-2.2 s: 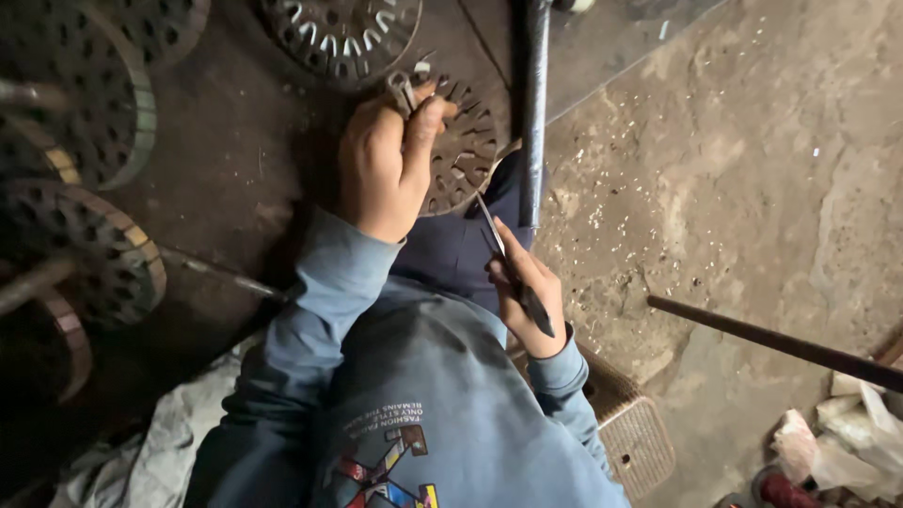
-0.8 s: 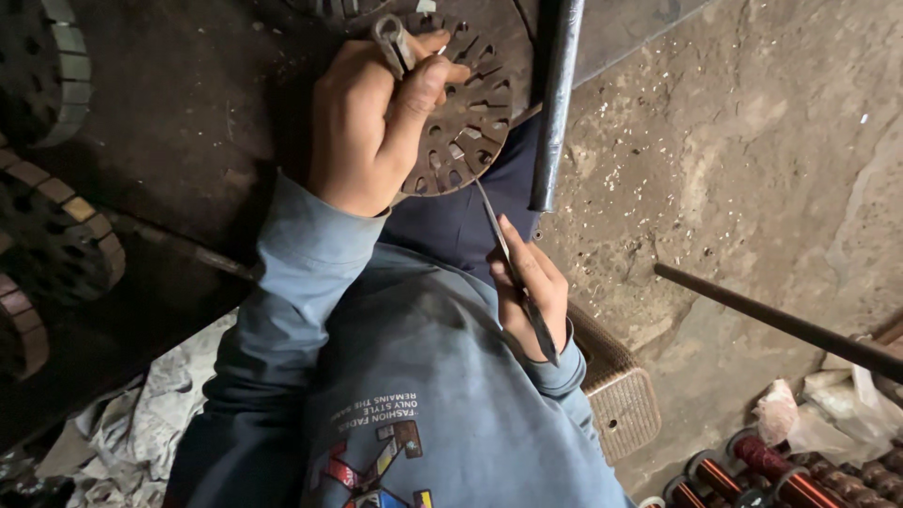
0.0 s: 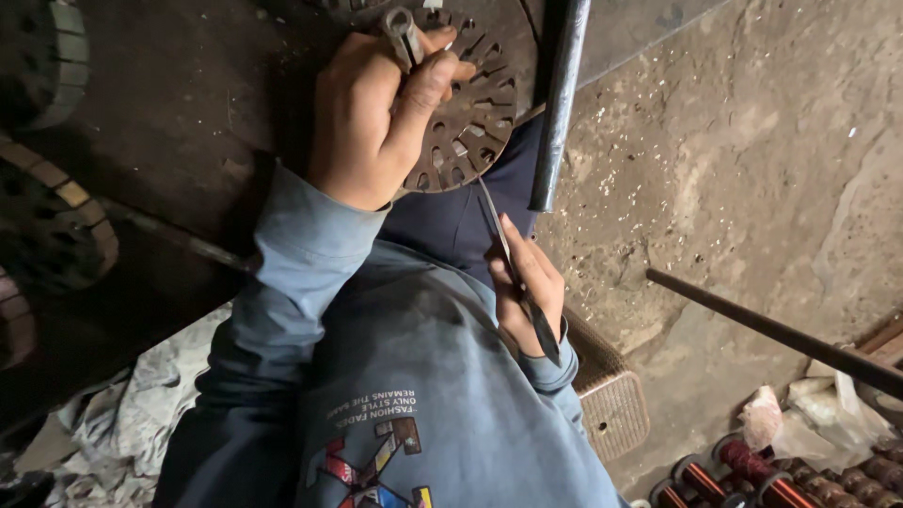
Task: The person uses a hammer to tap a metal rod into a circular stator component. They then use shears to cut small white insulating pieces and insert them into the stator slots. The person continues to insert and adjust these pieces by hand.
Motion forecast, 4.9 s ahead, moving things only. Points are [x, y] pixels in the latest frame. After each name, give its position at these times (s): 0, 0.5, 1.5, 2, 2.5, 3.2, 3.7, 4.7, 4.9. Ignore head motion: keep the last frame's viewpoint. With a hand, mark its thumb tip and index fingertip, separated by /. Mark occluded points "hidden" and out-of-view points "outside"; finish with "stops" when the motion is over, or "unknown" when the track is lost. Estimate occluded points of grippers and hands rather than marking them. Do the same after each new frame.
slotted round stator with shaft: [436, 104] [431, 111] [437, 107] [447, 103] [434, 88] [434, 88] [434, 88] [393, 67] [393, 65]
large metal shears: [516, 277] [512, 274] [501, 266] [498, 276] [507, 264] [510, 254] [500, 265] [504, 250] [501, 250]
left hand: [447, 64]/[450, 58] [445, 69]/[448, 51] [457, 82]/[456, 64] [483, 80]/[477, 60] outside outside [470, 120]/[467, 29] [467, 143]/[500, 102] [467, 142]/[499, 104]
right hand: [497, 260]/[504, 219] [503, 258]/[502, 212] [475, 256]/[497, 213] [478, 248]/[491, 212] [487, 238]/[495, 196] [487, 217]/[488, 188] [481, 235]/[493, 196] [484, 242]/[486, 190] [485, 235]/[483, 184]

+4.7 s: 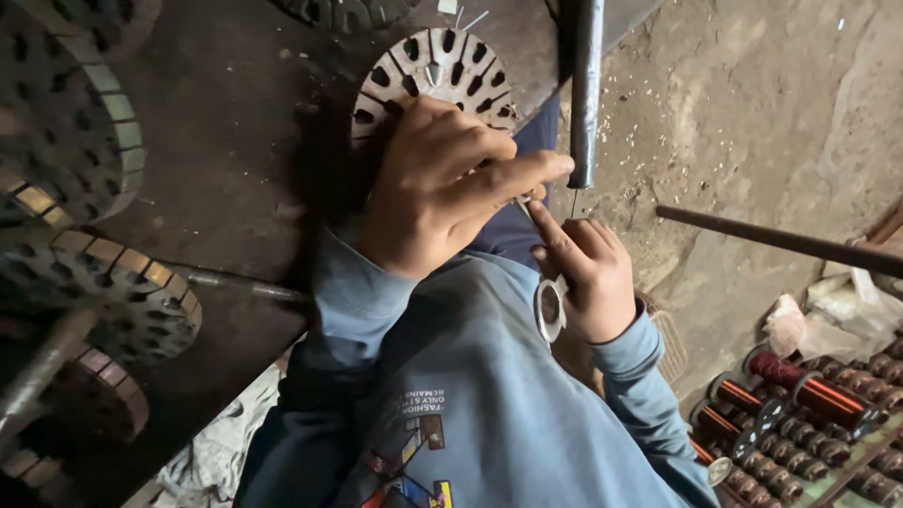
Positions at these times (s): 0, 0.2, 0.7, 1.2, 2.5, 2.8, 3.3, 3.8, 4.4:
slotted round stator with shaft: [435, 116] [435, 116] [441, 115] [444, 115] [475, 133] [458, 129] [471, 136] [491, 126] [468, 107]
large metal shears: [559, 261] [557, 264] [598, 237] [564, 267] [595, 266] [604, 241] [627, 178] [612, 200] [612, 234]
left hand: [527, 190]/[562, 154] [528, 191]/[560, 156] [536, 198]/[563, 173] [536, 197]/[564, 167] [560, 217]/[590, 184] [554, 218]/[583, 185] [557, 224]/[552, 176] [570, 221]/[558, 177] [464, 122]/[460, 89]
right hand: [536, 253]/[534, 206] [538, 247]/[531, 203] [579, 262]/[561, 190] [553, 259]/[542, 181] [575, 257]/[566, 201] [586, 248]/[560, 203] [588, 205]/[573, 188] [585, 214]/[568, 234] [589, 228]/[575, 208]

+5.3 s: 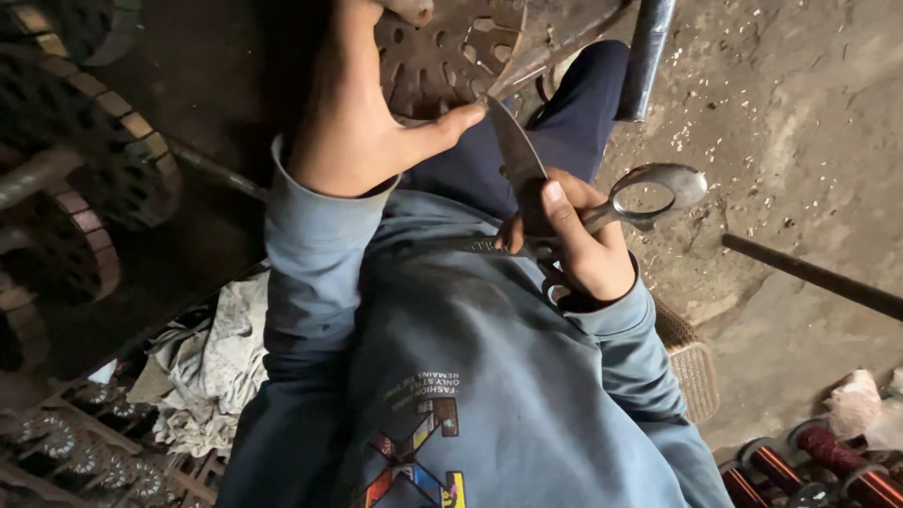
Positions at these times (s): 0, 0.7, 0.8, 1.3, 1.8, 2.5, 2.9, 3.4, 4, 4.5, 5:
slotted round stator with shaft: [440, 42] [477, 49] [481, 45] [485, 41] [484, 39] [473, 36] [466, 35] [466, 38] [453, 50] stops
large metal shears: [553, 240] [551, 250] [551, 255] [562, 266] [566, 269] [560, 264] [554, 253] [593, 221] [566, 237] [595, 264] [577, 244]
left hand: [470, 111]/[408, 20] [513, 128]/[463, 56] [519, 128]/[460, 47] [527, 137]/[488, 40] [531, 136]/[500, 36] [520, 118]/[495, 36] [520, 111]/[494, 40] [524, 133]/[491, 55] [504, 148]/[495, 50] [507, 154]/[483, 64] [500, 153]/[482, 58]
right hand: [553, 187]/[509, 185] [571, 189]/[528, 186] [576, 195]/[534, 183] [584, 201]/[557, 225] [584, 208]/[559, 224] [580, 202]/[540, 213] [574, 201]/[537, 200] [569, 189]/[560, 162] [573, 176]/[551, 194] [599, 185]/[570, 207] [580, 189]/[548, 207]

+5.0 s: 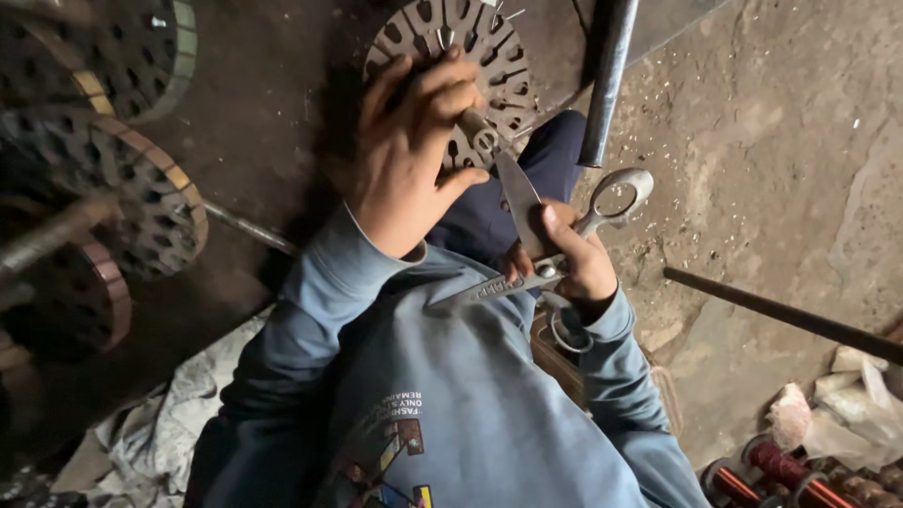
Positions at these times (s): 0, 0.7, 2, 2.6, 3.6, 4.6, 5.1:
slotted round stator with shaft: [450, 85] [439, 100] [407, 88] [423, 85] [428, 60] stops
large metal shears: [550, 265] [580, 287] [580, 298] [575, 285] [562, 268] [560, 264] [543, 273]
left hand: [485, 179]/[477, 95] [475, 184]/[465, 120] [456, 159]/[406, 50] [449, 156]/[407, 46] [460, 153]/[445, 56] stops
right hand: [552, 216]/[523, 232] [566, 211]/[545, 235] [566, 229]/[539, 223] [558, 217]/[533, 226] [551, 188]/[528, 205] [549, 183]/[536, 201] [538, 193]/[518, 205]

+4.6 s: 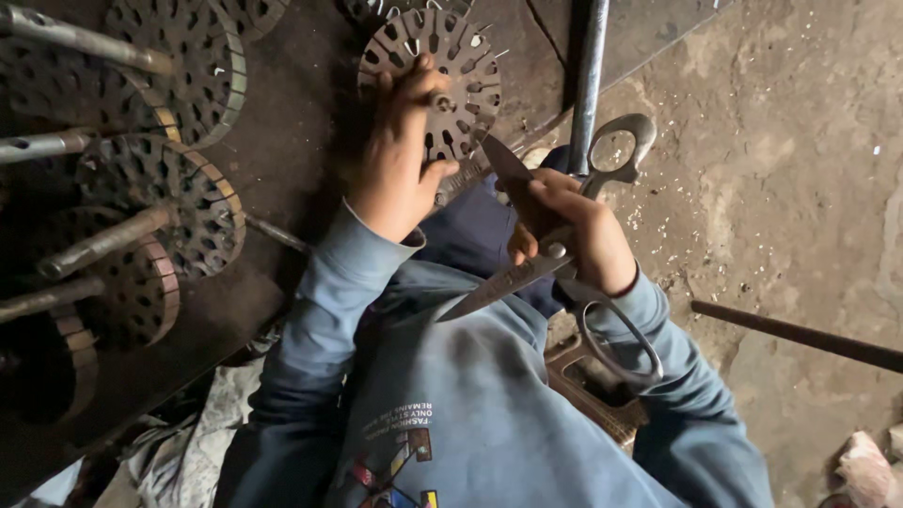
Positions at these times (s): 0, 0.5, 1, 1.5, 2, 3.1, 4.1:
slotted round stator with shaft: [429, 87] [428, 89] [409, 83] [419, 93] [422, 83] [405, 84] [384, 89]
large metal shears: [557, 247] [544, 255] [667, 295] [790, 161] outside outside outside
short metal rod: [277, 233] [277, 233] [277, 233] [277, 233] [277, 233] [277, 233] [257, 249]
left hand: [462, 165]/[445, 82] [458, 163]/[443, 80] [480, 136]/[424, 76] [483, 141]/[432, 76] [491, 121]/[414, 101] [466, 117]/[378, 80] [298, 258]/[230, 217]
right hand: [542, 184]/[532, 201] [533, 192]/[517, 206] [710, 222]/[646, 210] [769, 81]/[775, 61] outside [550, 107]/[537, 92] [342, 264]/[348, 252]

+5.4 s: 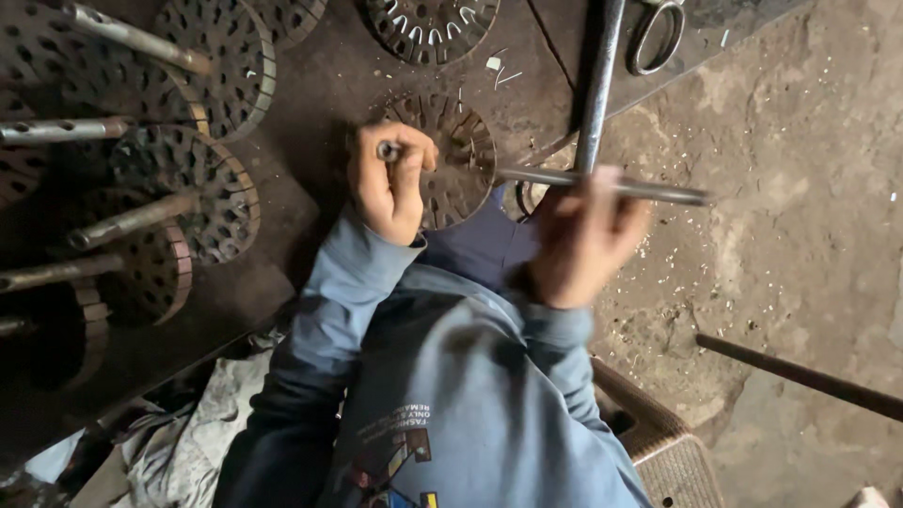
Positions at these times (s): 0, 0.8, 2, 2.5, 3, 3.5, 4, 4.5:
slotted round stator with shaft: [429, 159] [434, 157] [428, 119] [419, 84] [419, 83] [425, 117] [417, 155] [426, 161]
short metal rod: [604, 185] [571, 173] [615, 176] [682, 168] [574, 160] [630, 165] [497, 168] [502, 181]
left hand: [415, 146]/[412, 143] [436, 161]/[423, 158] [440, 146]/[422, 138] [442, 137]/[426, 119] [458, 137]/[438, 113] [460, 143]/[446, 103] [474, 234]/[434, 182] [463, 226]/[438, 191]
right hand: [602, 196]/[588, 199] [576, 162]/[582, 151] [584, 164]/[585, 167] [656, 174]/[654, 157] [532, 144]/[528, 147] [617, 150]/[603, 169] [485, 176]/[474, 191] [482, 184]/[480, 207]

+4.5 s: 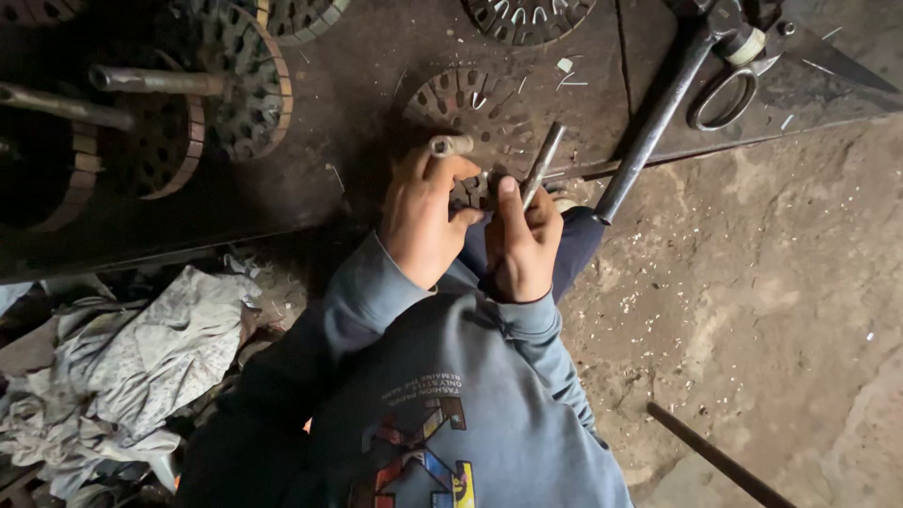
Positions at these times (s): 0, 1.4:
slotted round stator with shaft: [471, 135] [454, 121]
short metal rod: [533, 183] [516, 175]
left hand: [479, 214]/[473, 167] [465, 192]/[454, 163]
right hand: [513, 180]/[502, 202] [496, 168]/[484, 189]

